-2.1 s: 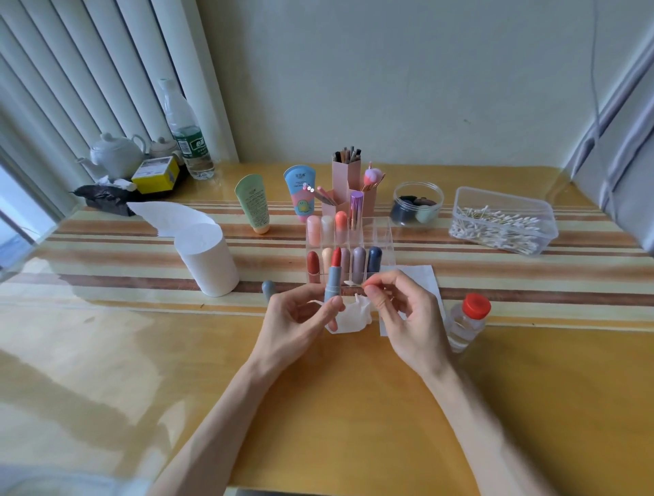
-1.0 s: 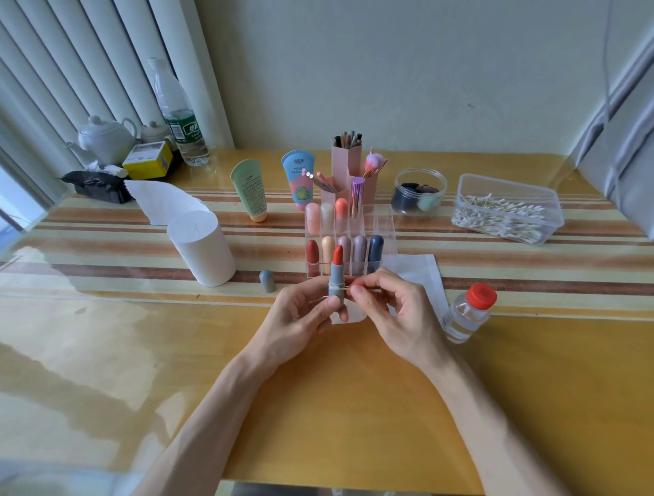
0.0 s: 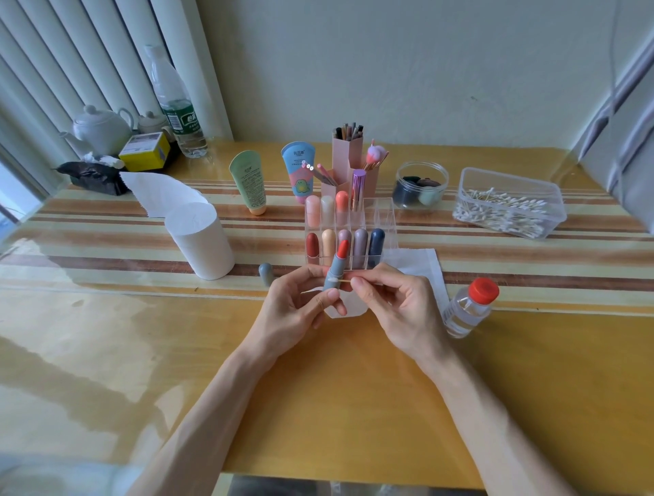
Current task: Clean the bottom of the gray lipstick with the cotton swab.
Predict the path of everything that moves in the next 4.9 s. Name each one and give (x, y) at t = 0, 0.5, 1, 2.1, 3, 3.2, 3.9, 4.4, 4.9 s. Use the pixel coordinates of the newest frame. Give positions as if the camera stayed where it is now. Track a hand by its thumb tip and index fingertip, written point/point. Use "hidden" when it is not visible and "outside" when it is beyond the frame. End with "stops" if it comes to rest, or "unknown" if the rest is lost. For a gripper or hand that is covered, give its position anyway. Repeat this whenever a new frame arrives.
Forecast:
left hand: (337, 287)/(339, 275) (336, 288)/(343, 275) (341, 294)/(340, 278) (336, 291)/(339, 278) (336, 291)/(330, 285) (337, 291)/(329, 281) (337, 290)/(324, 281) (333, 286)/(333, 270) (336, 287)/(333, 272)
right hand: (357, 282)/(347, 273) (356, 282)/(347, 273) (356, 282)/(347, 273) (364, 280)/(355, 274) stops

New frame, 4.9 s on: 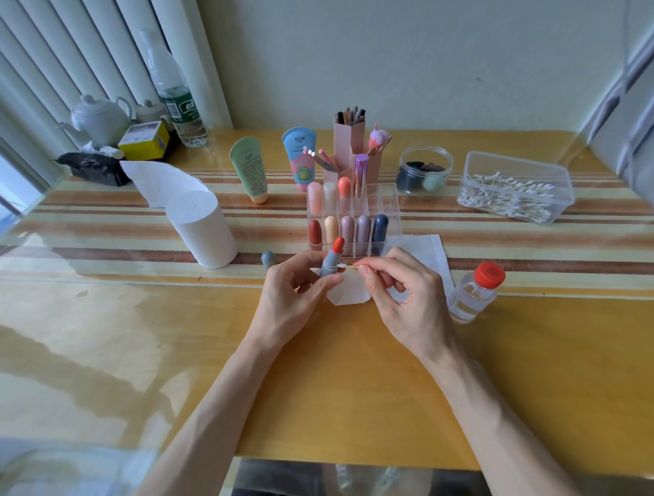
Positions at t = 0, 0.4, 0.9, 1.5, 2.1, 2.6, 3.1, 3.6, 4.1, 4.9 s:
gray lipstick: (332, 260) (333, 260) (330, 263) (334, 257) (336, 262) (299, 234) (288, 221) (288, 230) stops
gray lipstick cap: (269, 260) (269, 260) (269, 260) (269, 260) (269, 260) (269, 260) (269, 260) (269, 260) (268, 258) (322, 269)
cotton swab: (353, 267) (352, 267) (353, 267) (352, 267) (356, 262) (377, 250) (371, 246) (385, 243) (380, 246) (348, 266)
left hand: (339, 274)/(336, 259) (334, 270)/(338, 254) (334, 272)/(337, 260) (334, 271)/(336, 259) (333, 272)/(339, 261) (305, 252)/(301, 241) (291, 235)/(286, 228) (294, 246)/(281, 231) (282, 262)/(271, 246) (311, 264)/(321, 271)
right hand: (366, 265)/(359, 258) (367, 265)/(361, 258) (367, 265)/(362, 258) (367, 265)/(361, 257) (372, 264)/(367, 255) (396, 254)/(392, 246) (389, 258)/(382, 241) (394, 256)/(394, 231) (388, 255)/(390, 250) (359, 270)/(358, 263)

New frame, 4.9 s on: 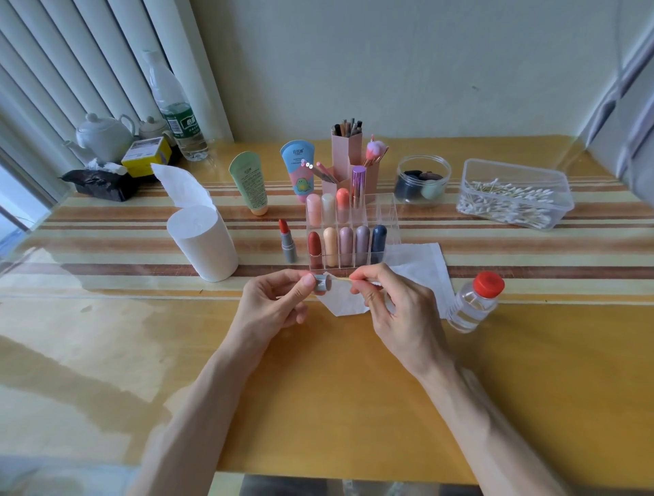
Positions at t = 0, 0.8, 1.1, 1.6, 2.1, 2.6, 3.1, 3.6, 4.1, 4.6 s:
cotton swab: (347, 278) (342, 280) (340, 291) (338, 293) (345, 283) (342, 294) (344, 290) (343, 293) (338, 296) (367, 272)
left hand: (311, 277)/(320, 284) (311, 279)/(320, 280) (309, 284)/(314, 275) (312, 287)/(314, 274) (313, 286)/(317, 276) (307, 284)/(310, 272) stops
right hand: (358, 282)/(358, 275) (357, 285)/(356, 279) (354, 292)/(352, 289) (351, 290)/(350, 291) (357, 284)/(358, 281) (351, 292)/(352, 295) (354, 290)/(354, 291) (351, 291)/(351, 295) (349, 294)/(348, 301) (382, 275)/(382, 277)

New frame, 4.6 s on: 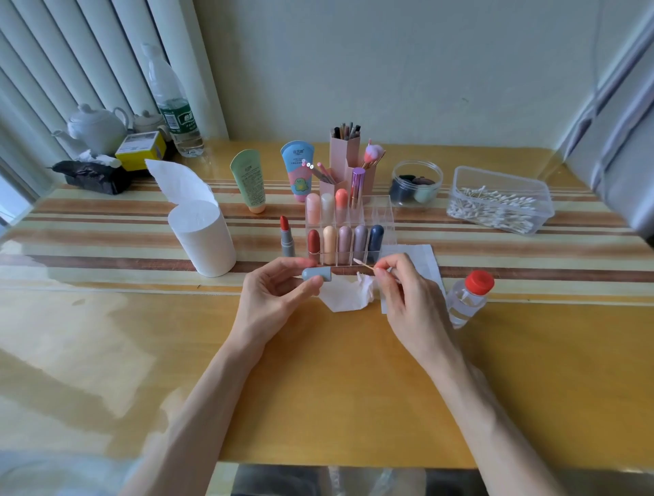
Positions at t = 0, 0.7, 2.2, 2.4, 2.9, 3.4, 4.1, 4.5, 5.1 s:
gray lipstick: (287, 238) (287, 238) (287, 238) (287, 238) (292, 237) (311, 256) (316, 258) stops
gray lipstick cap: (317, 274) (320, 274) (252, 258) (258, 249) (252, 251) (269, 265) (265, 268) (265, 270) (272, 274)
cotton swab: (370, 267) (406, 280) hidden hidden hidden (398, 283) stops
left hand: (319, 280)/(313, 267) (323, 279)/(325, 263) (282, 249)/(268, 234) (292, 240)/(281, 225) (294, 237)/(291, 234) (304, 248)/(314, 250) (311, 250)/(305, 258) (308, 248)/(307, 255) (307, 244)/(311, 244)
right hand: (381, 271)/(381, 274) (402, 301)/(408, 302) (323, 267)/(317, 262) (323, 267)/(317, 261) (325, 259)/(323, 253) (326, 261)/(310, 268) (320, 269)/(317, 257) (318, 268)/(316, 249) (316, 273)/(319, 249)

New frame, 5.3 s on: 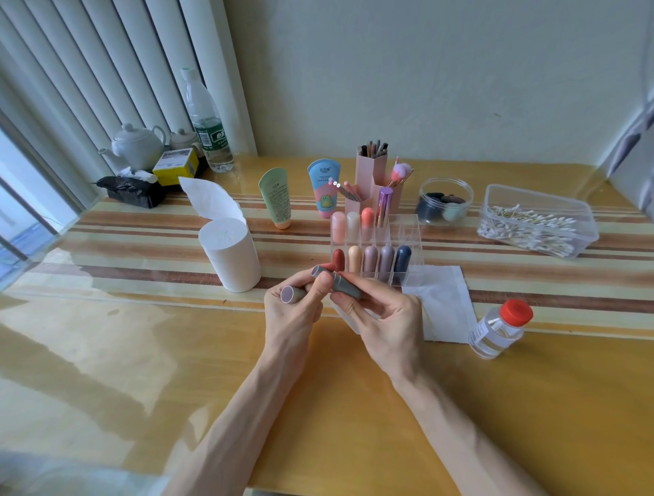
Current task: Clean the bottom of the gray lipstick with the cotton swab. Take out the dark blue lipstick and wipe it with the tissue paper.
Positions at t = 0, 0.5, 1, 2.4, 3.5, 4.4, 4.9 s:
gray lipstick: (339, 283) (356, 276) (356, 281) (419, 274) stops
gray lipstick cap: (292, 295) (313, 274) (328, 275) (422, 254) stops
dark blue lipstick: (400, 270) (400, 270) (400, 270) hidden (377, 279) (357, 274) (356, 275)
dark blue lipstick cap: (404, 254) (404, 254) (404, 254) (404, 254) (355, 265) (297, 295) hidden
left hand: (334, 270)/(336, 267) (322, 269)/(322, 246) (326, 282)/(325, 260) (418, 267)/(418, 239) (360, 274)/(357, 253) (333, 284)/(330, 266) (336, 270)/(343, 264)
right hand: (337, 298)/(343, 271) (361, 280)/(361, 268) (351, 290)/(356, 271) (398, 296)/(398, 305) (375, 284)/(375, 267) (353, 288)/(366, 267) (359, 285)/(361, 264)

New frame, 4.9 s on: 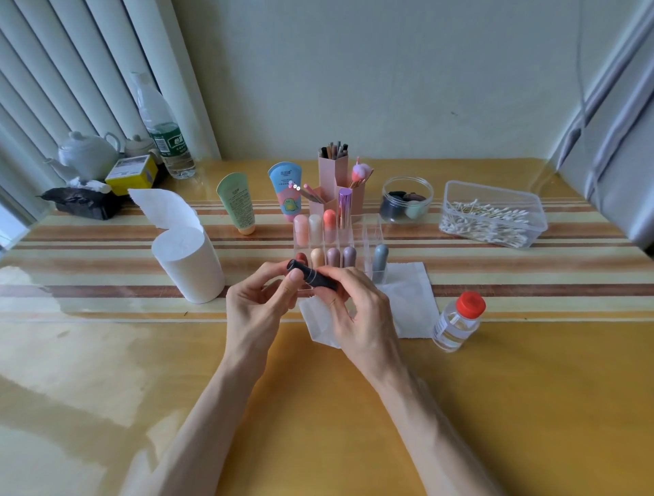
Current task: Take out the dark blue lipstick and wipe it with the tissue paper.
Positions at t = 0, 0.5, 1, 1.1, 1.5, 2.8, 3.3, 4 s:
crumpled white tissue: (320, 322) (320, 322) (320, 322) (320, 322) (320, 322) (340, 286) (321, 324) (361, 291)
left hand: (296, 274)/(303, 267) (292, 272)/(302, 270) (293, 278)/(305, 271) (293, 278)/(305, 270) (308, 287)/(314, 270) (309, 289)/(317, 293) (305, 287)/(314, 290) (308, 289)/(323, 293)
right hand: (320, 287)/(322, 266) (317, 287)/(317, 276) (316, 286)/(311, 284) (317, 285)/(308, 294) (326, 279)/(316, 304) (338, 301)/(340, 296) (323, 343)/(325, 316) (364, 274)/(368, 268)

